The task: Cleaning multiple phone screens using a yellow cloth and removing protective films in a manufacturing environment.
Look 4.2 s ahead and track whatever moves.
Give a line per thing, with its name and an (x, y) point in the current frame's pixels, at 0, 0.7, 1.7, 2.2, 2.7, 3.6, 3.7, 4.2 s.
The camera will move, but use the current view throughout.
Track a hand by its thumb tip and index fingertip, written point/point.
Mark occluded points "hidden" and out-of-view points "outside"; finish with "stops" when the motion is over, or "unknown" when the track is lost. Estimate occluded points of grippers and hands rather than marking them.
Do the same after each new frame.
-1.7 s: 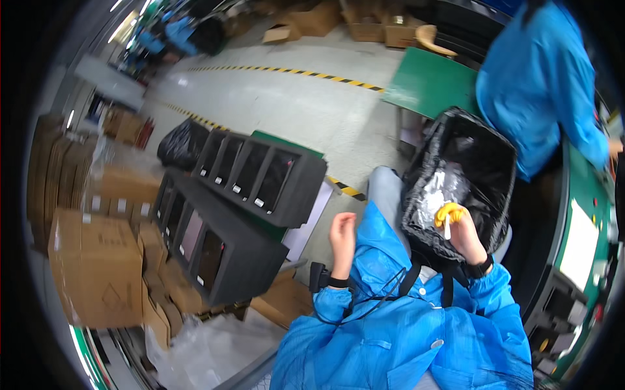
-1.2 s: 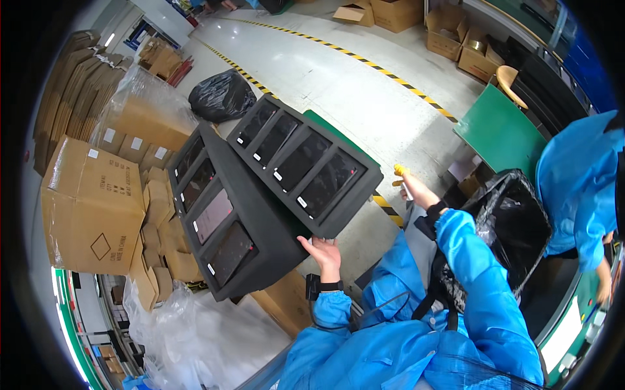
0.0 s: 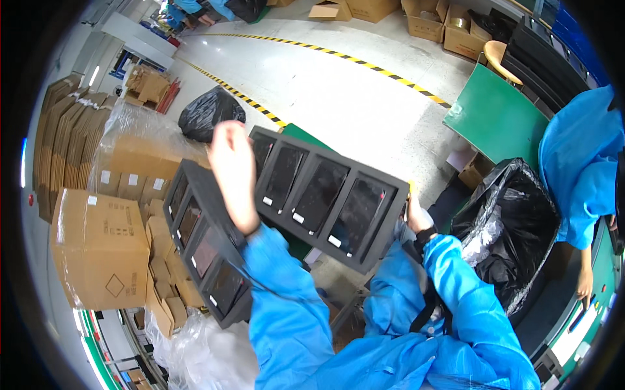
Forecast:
black foam tray: (317, 195) (311, 216) (306, 221) (358, 208) (509, 298) (506, 286) (510, 288) (526, 298)
black foam tray: hidden (331, 194) (335, 196) (397, 177) (510, 252) (527, 252) (540, 262) hidden
black phone screen: (261, 153) (253, 174) (248, 176) (276, 127) (472, 248) (459, 245) (466, 245) (501, 256)
black phone screen: (282, 176) (285, 200) (280, 211) (315, 185) (484, 287) (478, 276) (484, 276) (513, 315)
black phone screen: (319, 195) (327, 233) (322, 249) (373, 252) (513, 320) (508, 309) (513, 309) (538, 320)
black phone screen: (359, 214) (367, 252) (367, 271) (440, 293) (548, 335) (543, 328) (547, 328) (548, 339)
left hand: (238, 125)/(242, 127) (255, 172)/(262, 179) (248, 178)/(255, 185) (232, 105)/(241, 108) (434, 181)/(441, 184) (398, 217)/(411, 214) (402, 215)/(415, 213) (534, 294)/(544, 279)
right hand: (414, 188)/(398, 201) (390, 238)/(382, 241) (389, 228)/(381, 230) (459, 295)/(452, 296) (526, 345)/(520, 345) (543, 328)/(541, 320) (550, 328)/(548, 320) (545, 329)/(558, 323)

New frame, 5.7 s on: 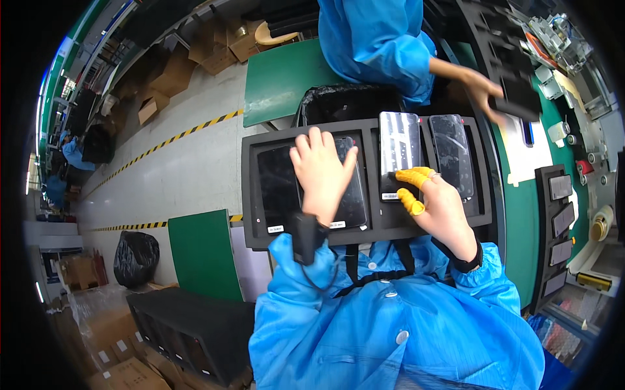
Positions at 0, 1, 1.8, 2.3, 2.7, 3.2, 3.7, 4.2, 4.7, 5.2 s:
black phone screen: (277, 187) (288, 188) (278, 167) (281, 162) stops
black phone screen: (350, 195) (342, 155) stops
black phone screen: (400, 156) (401, 150) (403, 170) (403, 170) (403, 170) (403, 170) (400, 147) (405, 156) stops
clear protective film: hidden hidden (283, 168) (331, 169) hidden hidden hidden hidden hidden hidden
clear protective film: hidden hidden (344, 174) (346, 164) (347, 158) (324, 191) hidden hidden hidden hidden
clear protective film: hidden hidden (403, 170) (403, 170) (403, 170) (403, 170) (396, 145) (390, 219) hidden hidden
clear protective film: hidden hidden (447, 130) (447, 130) (447, 130) (447, 130) (447, 130) (447, 130) (447, 130) (462, 143)
left hand: (353, 150)/(326, 139) (289, 137)/(276, 140) (296, 216)/(290, 196) (352, 232)/(347, 226) (354, 211)/(355, 203) (355, 220)/(348, 212) (413, 198)/(413, 172) (411, 243)/(413, 242) (460, 214)/(462, 186) (456, 215)/(455, 184)
right hand: (402, 196)/(402, 176) (392, 204)/(386, 186) (298, 137)/(295, 128) (356, 128)/(360, 123) (365, 120)/(368, 112) (363, 207)/(363, 193) (421, 126)/(425, 118) (439, 240)/(434, 222) (463, 125)/(465, 119) (460, 135)/(464, 127)

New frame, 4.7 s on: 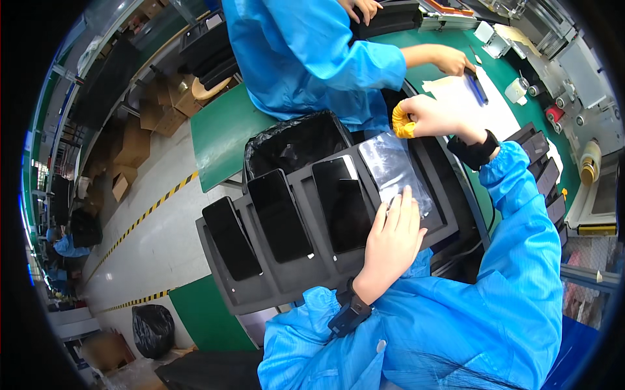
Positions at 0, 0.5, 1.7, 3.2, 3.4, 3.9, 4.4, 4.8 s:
black phone screen: (394, 175) (394, 179) (397, 193) stops
small white wipe: hidden hidden (440, 198) (332, 216) (326, 142) (333, 118) (312, 197) (313, 153)
left hand: (420, 232)/(413, 205) (417, 232)/(407, 202) (341, 215)/(340, 196) (368, 278)/(359, 272) stops
right hand: (399, 136)/(400, 127) (400, 147)/(401, 137) (444, 206)/(439, 167) (351, 221)/(338, 215) (347, 150)/(333, 145) (348, 135)/(333, 126) (333, 197)/(322, 192) (335, 161)/(322, 156)

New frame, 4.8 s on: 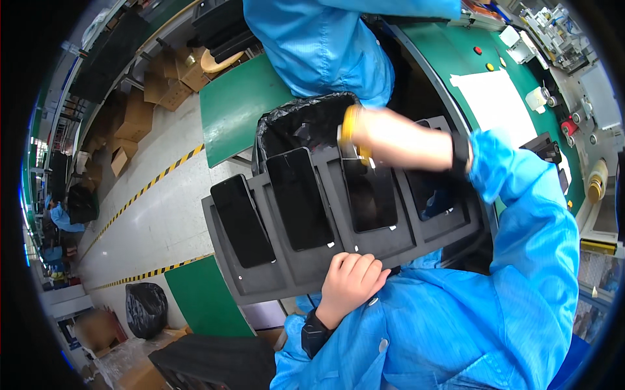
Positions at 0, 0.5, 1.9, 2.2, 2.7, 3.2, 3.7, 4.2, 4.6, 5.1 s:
black foam tray: (337, 210) (334, 211) (337, 208) (335, 206) (336, 207) (340, 211) (354, 214) (357, 220) (360, 223) (359, 195)
small white wipe: (342, 135) (371, 165) (420, 118) (415, 156) (407, 168) (398, 193) (298, 132) (297, 157) (282, 178) (323, 227)
left hand: (384, 272)/(376, 265) (380, 270)/(374, 264) (402, 267)/(402, 257) (402, 268)/(403, 258) (402, 266)/(404, 255) (388, 272)/(392, 261) (351, 282)/(352, 271) (351, 280)/(352, 274) (351, 279)/(352, 271) (350, 280)/(353, 267)
right hand: (365, 145)/(352, 139) (384, 181)/(374, 173) (428, 125)/(422, 116) (429, 153)/(421, 140) (423, 183)/(413, 171) (415, 206)/(397, 192) (319, 154)/(303, 146) (314, 170)/(299, 160) (303, 196)/(289, 187) (342, 241)/(329, 233)

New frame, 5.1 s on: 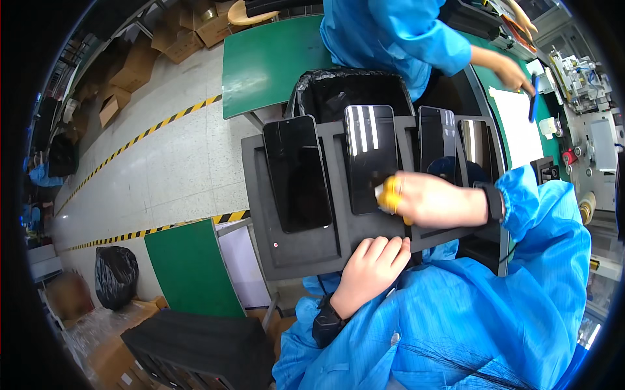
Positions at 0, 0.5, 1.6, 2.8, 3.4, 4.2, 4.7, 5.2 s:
black foam tray: (407, 171) (412, 195) (412, 196) (417, 194) (408, 189) (503, 221) (512, 245) (513, 230)
black phone screen: (298, 174) (298, 174) (298, 174) (298, 174) (298, 174) (482, 140) (518, 186) (522, 195)
black phone screen: (371, 158) (371, 158) (371, 158) (371, 158) (371, 158) (513, 189) (524, 226) (524, 230)
black phone screen: (437, 148) (437, 148) (437, 148) (437, 148) (437, 148) (538, 236) (526, 264) (531, 261)
black phone screen: (477, 153) (477, 153) (477, 153) (477, 153) (477, 153) (550, 267) (524, 293) (531, 290)
small white wipe: (382, 195) (348, 153) (294, 144) (283, 141) (496, 158) (524, 284) (502, 311) (533, 302)
left hand: (397, 256)/(405, 241) (369, 265)/(369, 253) (370, 266)/(369, 258) (373, 262)/(371, 254) (271, 253)/(252, 232) (410, 175)/(430, 128) (495, 169)/(507, 160) (494, 175)/(507, 165)
right hand: (400, 212)/(389, 202) (365, 168)/(347, 153) (321, 157)/(300, 149) (305, 164)/(296, 157) (500, 160)/(497, 149) (522, 284)/(525, 278) (503, 311)/(506, 308) (535, 300)/(539, 297)

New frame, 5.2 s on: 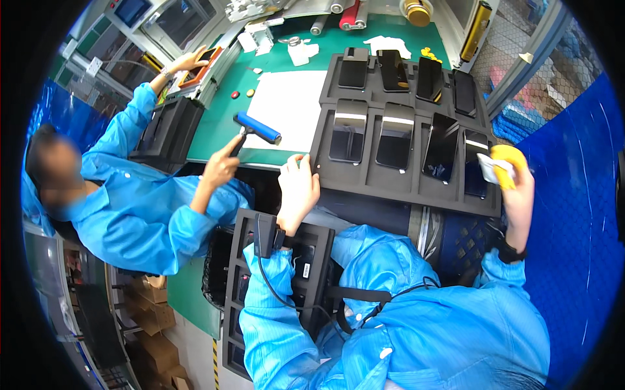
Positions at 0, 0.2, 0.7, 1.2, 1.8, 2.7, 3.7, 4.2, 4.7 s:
small white wipe: (491, 169) (378, 134) (360, 123) (322, 31) (303, 40) (300, 254) (310, 229) (299, 236) (288, 262)
phone screen with labeled film: (301, 261) (301, 261) (301, 261) (301, 261) (301, 261) (301, 261) (299, 247) (269, 234) (256, 241)
phone screen with labeled film: hidden (248, 288) (248, 288) (248, 288) (248, 288) (248, 288) (248, 288) (277, 297) (253, 297)
left hand: (315, 177)/(308, 157) (328, 191)/(327, 172) (332, 187)/(330, 175) (333, 198)/(330, 180) (335, 200)/(332, 179) (312, 268)/(286, 263) (265, 226)/(253, 233) (252, 266)/(244, 269) (229, 265)/(220, 273)
right hand: (490, 165)/(491, 154) (385, 139)/(382, 130) (361, 122)/(358, 116) (318, 31)/(318, 29) (313, 43)/(303, 39) (305, 246)/(294, 242) (302, 236)/(292, 227) (289, 244)/(279, 236) (282, 271)/(269, 259)

